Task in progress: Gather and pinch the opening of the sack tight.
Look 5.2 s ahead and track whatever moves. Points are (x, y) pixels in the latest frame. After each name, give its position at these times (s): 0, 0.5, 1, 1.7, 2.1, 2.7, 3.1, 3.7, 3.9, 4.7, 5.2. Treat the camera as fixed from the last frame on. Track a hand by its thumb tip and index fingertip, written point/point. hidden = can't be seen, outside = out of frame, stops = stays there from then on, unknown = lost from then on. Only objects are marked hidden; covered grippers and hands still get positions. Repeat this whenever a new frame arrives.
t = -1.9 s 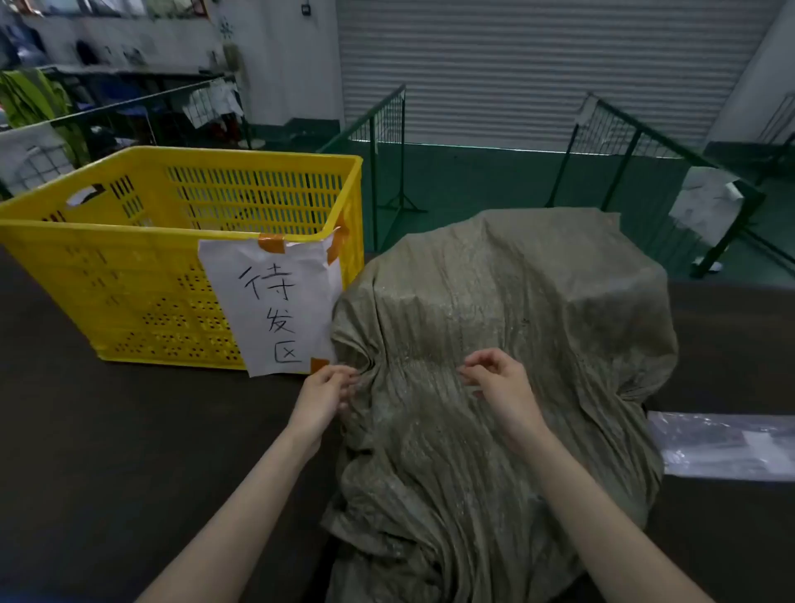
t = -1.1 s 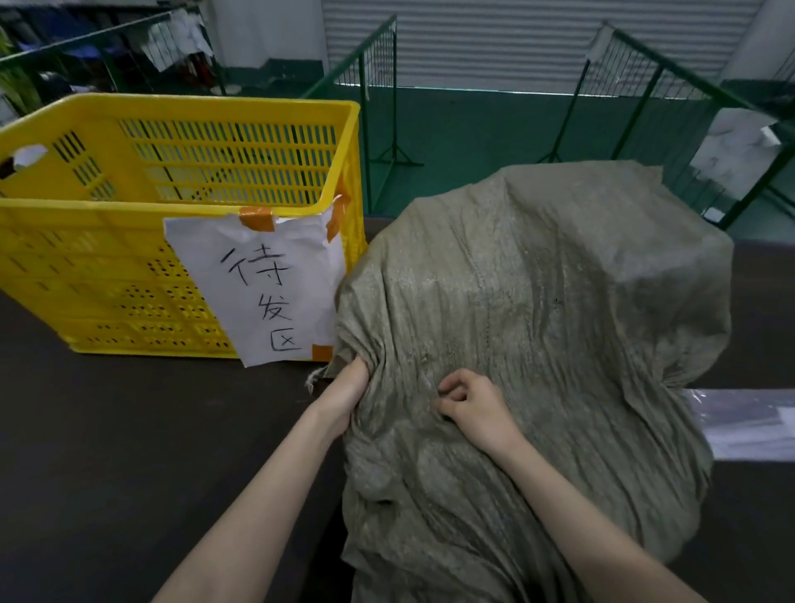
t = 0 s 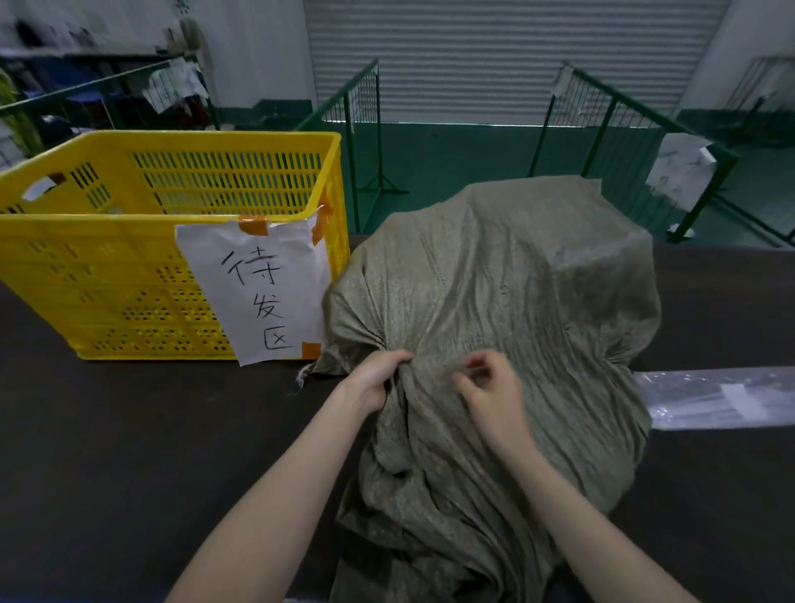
gray-green woven sack: (484, 348) (477, 354) (486, 344) (474, 342) (477, 345) (479, 345) (478, 347) (484, 348) (483, 345) (471, 284) (479, 282)
left hand: (416, 361)/(428, 363) (448, 396)/(435, 405) (476, 352)/(472, 361) (440, 345)/(434, 336) (465, 369)/(450, 366) (485, 378)/(474, 390) (489, 377)/(483, 390) (506, 377)/(496, 395) (525, 374)/(508, 401) (478, 272)/(482, 275) (457, 274)/(474, 275)
right hand: (451, 375)/(456, 365) (461, 403)/(466, 397) (450, 429)/(439, 412) (528, 375)/(571, 368) (512, 392)/(527, 398) (507, 371)/(498, 367) (491, 402)/(495, 389) (521, 410)/(527, 396) (501, 416)/(505, 391) (450, 451)/(460, 401) (611, 362)/(607, 325)

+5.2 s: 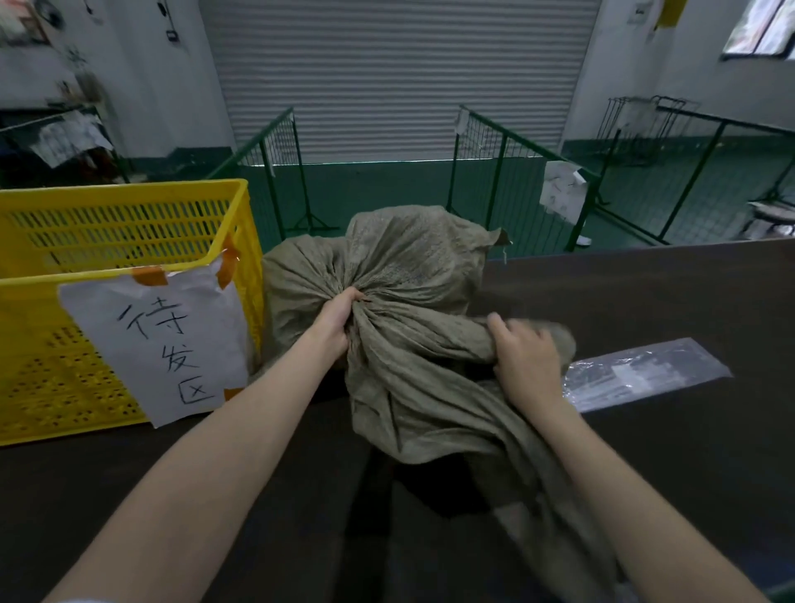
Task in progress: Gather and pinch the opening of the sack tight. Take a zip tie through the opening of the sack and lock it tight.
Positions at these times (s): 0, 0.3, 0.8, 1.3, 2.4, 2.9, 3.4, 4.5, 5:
gray-green woven sack: (385, 305) (386, 331) (375, 369) (379, 362) (382, 345) (384, 349) (384, 354) (383, 357) (381, 362)
white zip tie: hidden hidden hidden hidden hidden hidden hidden (518, 361) (483, 370)
left hand: (366, 300)/(381, 299) (373, 327)/(373, 330) (368, 392)/(357, 384) (379, 385)/(368, 381) (418, 384)/(415, 377) (417, 396)/(417, 398) (416, 399)/(416, 402) (415, 402)/(415, 403) (413, 410)/(415, 410)
right hand: (506, 360)/(496, 328) (502, 424)/(495, 382) (442, 527)/(476, 483) (467, 495)/(491, 481) (481, 355)/(484, 346) (545, 420)/(531, 410) (559, 413)/(547, 406) (511, 256)/(512, 255) (485, 313)/(486, 313)

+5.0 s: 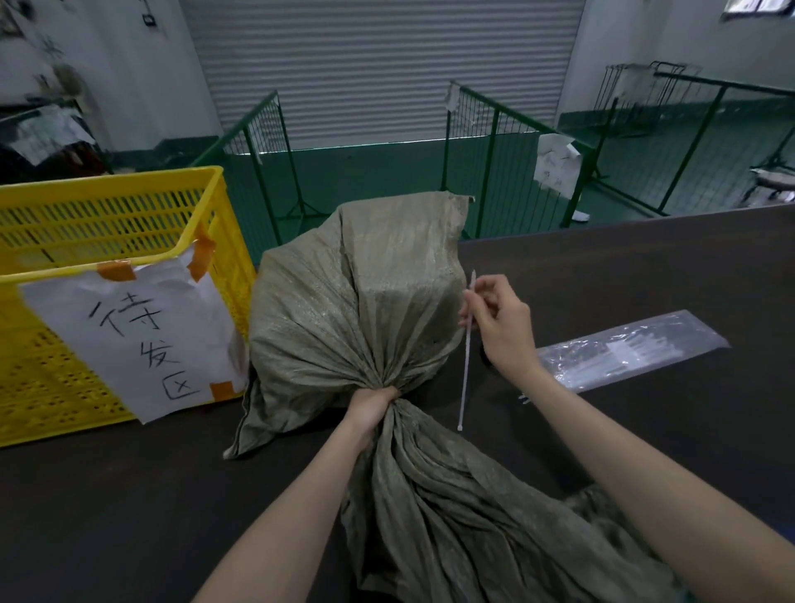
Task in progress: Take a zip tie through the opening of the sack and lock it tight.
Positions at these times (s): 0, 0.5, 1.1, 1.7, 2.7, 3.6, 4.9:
gray-green woven sack: (366, 348) (365, 344) (366, 342) (366, 340) (365, 338) (361, 341) (357, 304)
white zip tie: (467, 352) (540, 403) (502, 389) (468, 388) (482, 375) (426, 332) (367, 293)
left hand: (400, 396)/(403, 395) (400, 393)/(401, 391) (406, 394)/(402, 396) (399, 392)/(394, 389) (336, 383)/(340, 395) (271, 340)/(263, 348) (352, 295)/(351, 308)
right hand: (468, 294)/(468, 294) (442, 317)/(427, 325) (426, 390)/(429, 405) (454, 392)/(455, 406) (406, 383)/(421, 386) (408, 340)/(405, 343) (380, 297)/(374, 301)

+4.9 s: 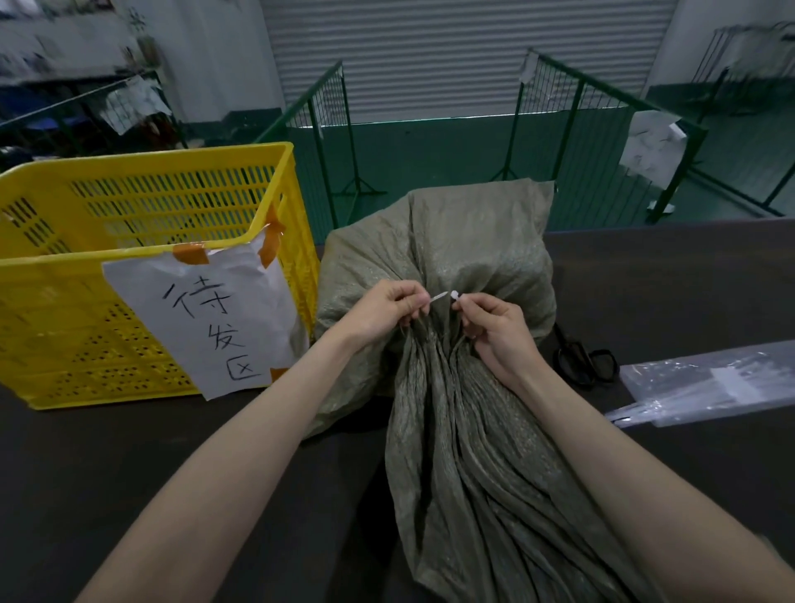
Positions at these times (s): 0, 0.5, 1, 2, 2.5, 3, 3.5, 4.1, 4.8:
white zip tie: (445, 296) (447, 297) (444, 302) (447, 301) (446, 307) (447, 308) (447, 311) (447, 312) (442, 316)
left hand: (426, 296)/(427, 312) (430, 298)/(429, 314) (430, 302)/(429, 316) (434, 304)/(432, 318) (431, 310)/(430, 322) (431, 311)/(430, 324) (432, 312)/(433, 325) (430, 312)/(430, 326) (436, 312)/(439, 324)
right hand: (459, 301)/(453, 306) (457, 298)/(451, 305) (454, 304)/(450, 314) (455, 300)/(451, 312) (452, 306)/(449, 321) (452, 308)/(453, 323) (453, 313)/(454, 326) (455, 315)/(451, 326) (443, 319)/(440, 329)

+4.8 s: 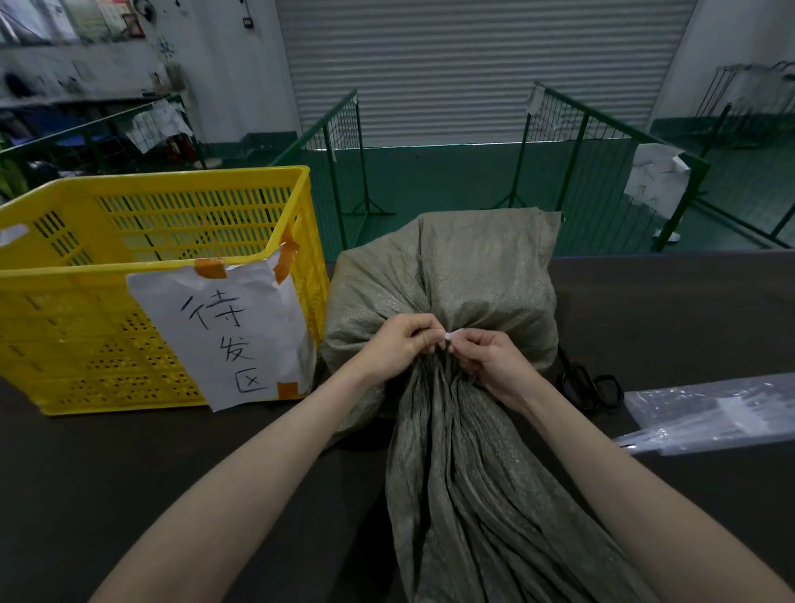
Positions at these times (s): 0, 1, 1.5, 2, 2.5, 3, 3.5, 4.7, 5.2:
gray-green woven sack: (441, 323) (441, 323) (441, 323) (441, 323) (441, 323) (440, 328) (442, 328) (438, 337) (435, 339)
white zip tie: (448, 336) (449, 329) (443, 331) (446, 338) (460, 336) (457, 337) (461, 347) (447, 365) (443, 370)
left hand: (442, 332)/(445, 344) (445, 330)/(443, 329) (433, 335)/(432, 336) (438, 342)/(441, 343) (453, 341)/(454, 341) (446, 350)/(449, 349) (447, 359)/(455, 355) (445, 374)/(447, 371) (446, 367)/(446, 367)
right hand: (449, 339)/(446, 349) (463, 318)/(459, 326) (481, 319)/(477, 329) (498, 306)/(494, 330) (487, 304)/(486, 343) (513, 286)/(511, 328) (472, 326)/(478, 366) (571, 379)/(565, 379) (595, 402)/(599, 393)

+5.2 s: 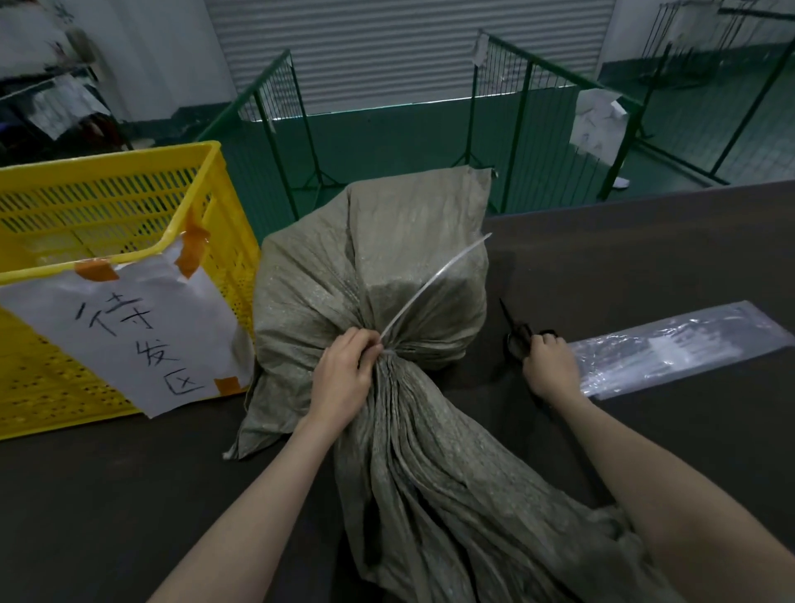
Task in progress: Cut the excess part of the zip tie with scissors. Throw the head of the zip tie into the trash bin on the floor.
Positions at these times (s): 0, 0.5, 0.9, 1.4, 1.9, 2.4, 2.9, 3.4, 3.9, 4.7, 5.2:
white zip tie: (385, 346) (380, 349) (382, 347) (373, 347) (370, 344) (362, 339) (370, 351) stops
black scissors: (518, 336) (520, 337) (519, 319) (495, 400) (413, 378) (395, 372) (395, 376) (519, 331) (515, 337) (532, 367) (532, 367)
white zip tie tail piece: hidden hidden hidden hidden hidden hidden (312, 286) (308, 294) (339, 317) (349, 324) (301, 424)
left hand: (378, 345)/(379, 345) (375, 348)/(377, 346) (375, 353)/(377, 349) (349, 339)/(351, 342) (328, 321)/(331, 323) (348, 315)/(351, 318) (324, 295)/(329, 296) (324, 299)/(329, 300) (351, 322)/(358, 330) (365, 328)/(374, 333) (309, 423)/(318, 429)
right hand: (535, 358)/(539, 349) (532, 355)/(541, 343) (519, 345)/(533, 335) (478, 404)/(515, 387) (431, 377)/(454, 345) (407, 372)/(430, 342) (412, 375)/(440, 356) (503, 319)/(517, 349) (520, 342)/(545, 330) (471, 332)/(463, 331) (378, 448)/(384, 460)

